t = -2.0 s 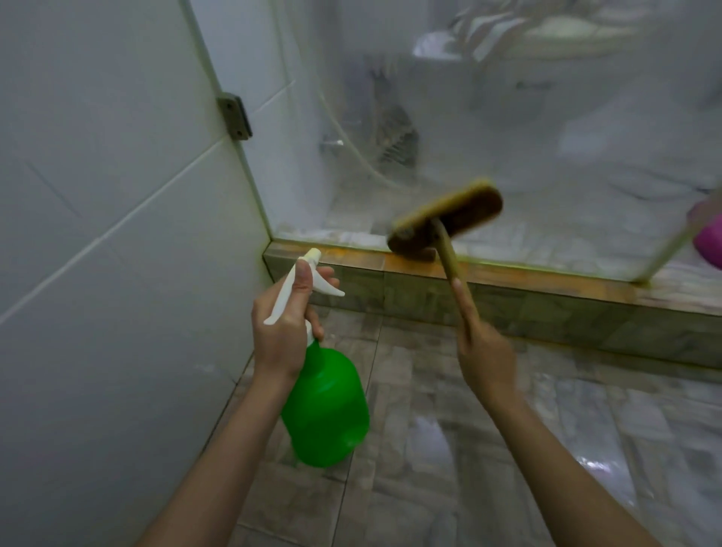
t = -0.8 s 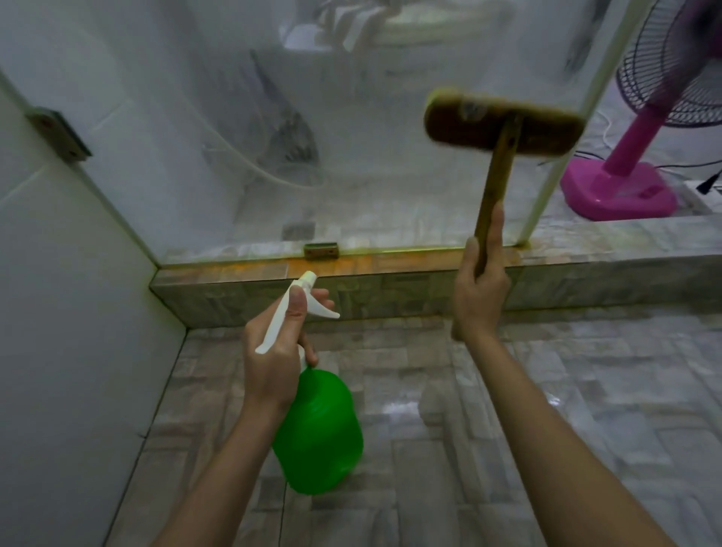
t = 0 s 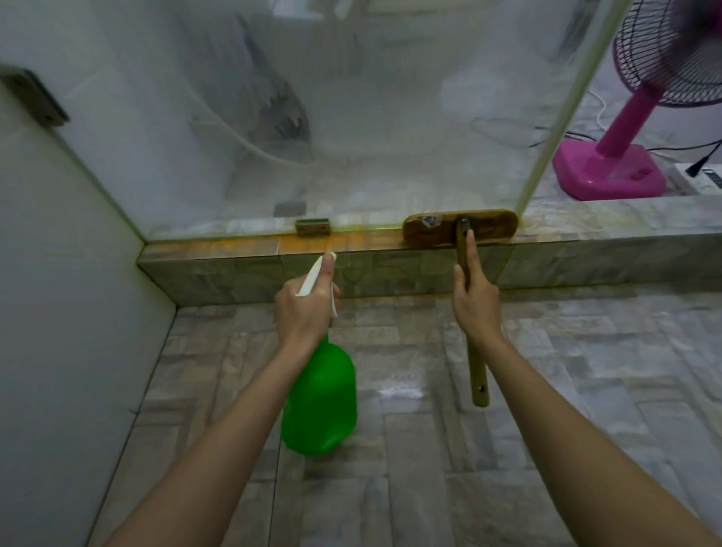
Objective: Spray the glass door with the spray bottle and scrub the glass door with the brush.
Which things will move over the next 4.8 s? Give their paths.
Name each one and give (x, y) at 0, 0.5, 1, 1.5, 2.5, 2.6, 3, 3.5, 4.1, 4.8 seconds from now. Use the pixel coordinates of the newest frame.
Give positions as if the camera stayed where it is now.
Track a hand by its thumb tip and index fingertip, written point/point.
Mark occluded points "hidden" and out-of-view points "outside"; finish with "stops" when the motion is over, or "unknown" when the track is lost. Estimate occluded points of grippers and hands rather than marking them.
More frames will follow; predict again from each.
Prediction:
green spray bottle: (319, 378) (294, 379) (269, 387) (285, 399) (326, 380) (324, 381) (317, 379) (219, 404) (143, 425) (53, 467)
wooden scrub brush: (465, 262) (410, 263) (384, 264) (357, 260) (458, 258) (521, 256) (458, 259) (380, 260) (268, 264) (228, 266)
left hand: (324, 252)/(341, 295) (290, 256)/(310, 298) (255, 265)/(280, 276) (274, 272)/(302, 280) (311, 262)/(342, 271) (308, 261)/(340, 270) (297, 256)/(331, 264) (186, 280)/(217, 282) (90, 311)/(123, 304) outside/(38, 339)
right hand: (459, 265)/(475, 231) (399, 267)/(411, 228) (374, 263)/(386, 224) (349, 264)/(354, 224) (454, 258)/(457, 220) (509, 253)/(521, 218) (452, 257)/(461, 220) (367, 266)/(378, 227) (262, 274)/(270, 232) (229, 283)/(225, 240)

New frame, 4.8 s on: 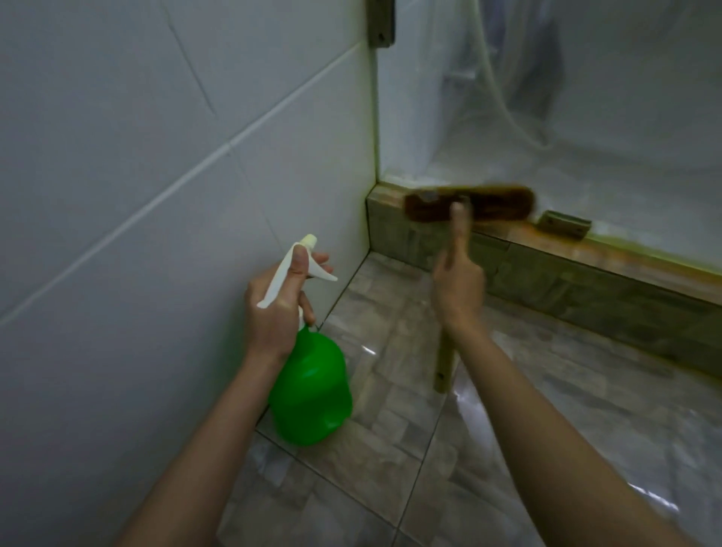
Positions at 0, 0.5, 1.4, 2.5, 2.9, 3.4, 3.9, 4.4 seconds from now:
green spray bottle: (309, 365) (328, 371) (351, 361) (395, 364) (409, 345) (464, 361) (500, 384) (621, 412)
wooden scrub brush: (460, 235) (415, 158) (454, 173) (444, 169) (520, 165) (588, 124) outside outside
left hand: (296, 242)/(330, 249) (320, 245)/(351, 251) (336, 238)/(363, 246) (371, 216)/(407, 222) (387, 179)/(430, 213) (462, 160)/(492, 229) (509, 179)/(546, 184) (643, 185)/outside
right hand: (450, 252)/(472, 207) (416, 197)/(397, 146) (503, 227)/(455, 165) (491, 203)/(444, 150) (537, 219)/(535, 159) (586, 198)/(614, 134) (702, 164)/outside outside

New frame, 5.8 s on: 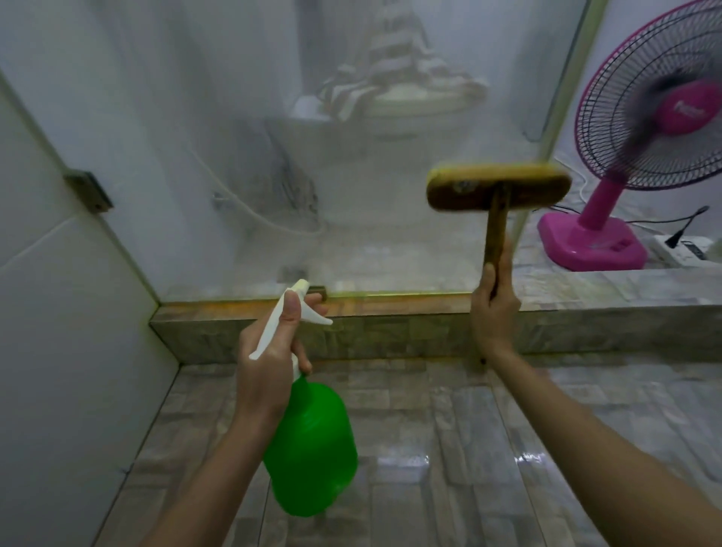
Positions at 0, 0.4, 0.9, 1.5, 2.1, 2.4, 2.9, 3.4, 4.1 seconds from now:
green spray bottle: (307, 423) (305, 431) (301, 414) (264, 312) (165, 195) (102, 152) (126, 146) (253, 109) outside
wooden scrub brush: (496, 223) (502, 211) (476, 226) (463, 191) (387, 26) (362, 63) outside (514, 19) outside
left hand: (288, 288)/(328, 299) (286, 291)/(324, 299) (275, 267)/(311, 280) (218, 105)/(266, 124) outside outside outside outside outside
right hand: (489, 268)/(510, 239) (492, 255)/(512, 226) (473, 264)/(489, 230) (456, 234)/(474, 194) (384, 90)/(404, 32) (370, 120)/(383, 59) (432, 40)/outside (497, 77)/(521, 9) outside

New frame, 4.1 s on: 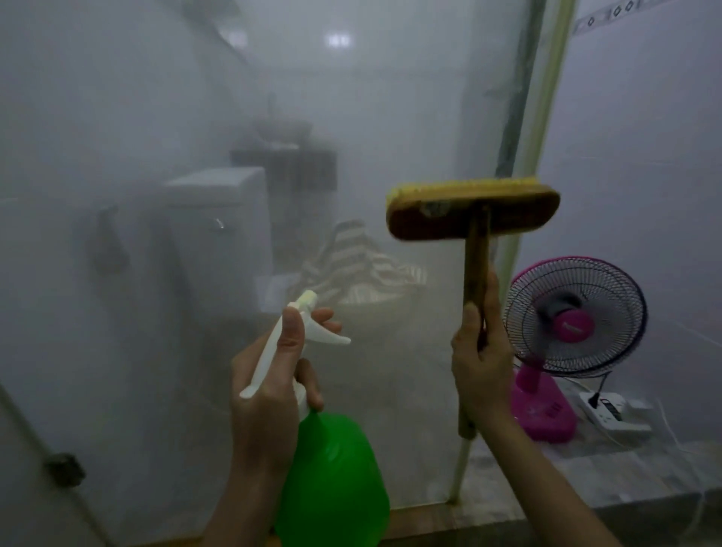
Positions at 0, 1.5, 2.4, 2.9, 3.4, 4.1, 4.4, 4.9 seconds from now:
wooden scrub brush: (477, 254) outside outside outside outside outside outside outside
right hand: (464, 311)/(484, 272) outside outside outside outside outside outside outside

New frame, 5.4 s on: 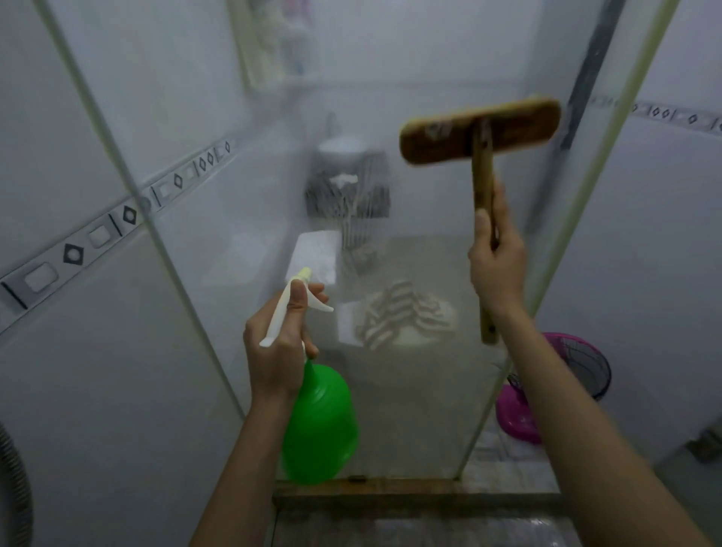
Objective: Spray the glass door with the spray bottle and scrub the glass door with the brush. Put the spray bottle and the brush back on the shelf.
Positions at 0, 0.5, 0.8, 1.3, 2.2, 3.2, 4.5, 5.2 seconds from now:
green spray bottle: (317, 401) (423, 369) (459, 387) (456, 426) (372, 406) outside hidden hidden
wooden scrub brush: (483, 175) (521, 189) (532, 328) (497, 326) (414, 272) (312, 434) hidden outside
left hand: (291, 279)/(319, 281) (384, 259)/(405, 263) (413, 288)/(427, 282) (400, 334)/(405, 323) (308, 312)/(336, 307) outside unknown
right hand: (479, 215)/(499, 179) (520, 239)/(539, 207) (542, 361)/(543, 332) (509, 362)/(508, 329) (426, 314)/(428, 279) (337, 441)/(313, 420) unknown

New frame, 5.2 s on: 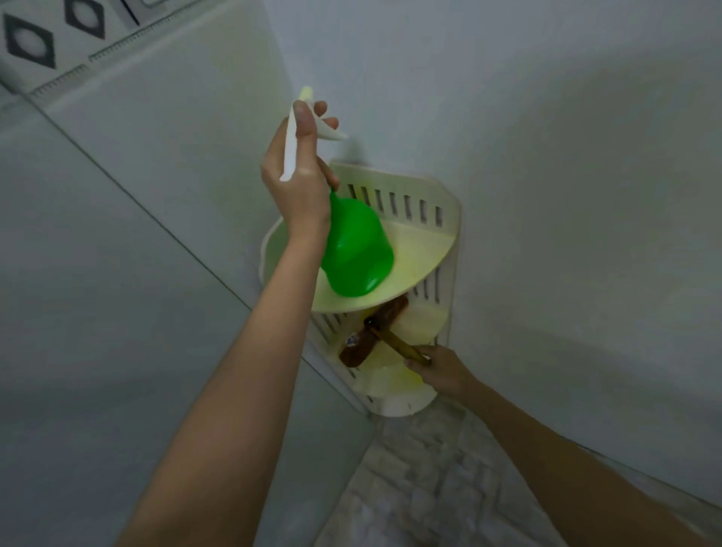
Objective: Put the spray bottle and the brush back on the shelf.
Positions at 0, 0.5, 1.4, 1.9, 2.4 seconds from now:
green spray bottle: (349, 226) (348, 222) (341, 211) (339, 207) (339, 205)
wooden scrub brush: (391, 339) (384, 330) stops
left hand: (293, 115)/(324, 116) (340, 144)/(322, 137) (345, 185)/(320, 151) (339, 184)/(312, 161) (331, 188)/(305, 160)
right hand: (405, 357)/(404, 352) (407, 343)/(409, 342) (409, 334)/(406, 327) (435, 368)/(418, 343) (424, 346)/(413, 320)

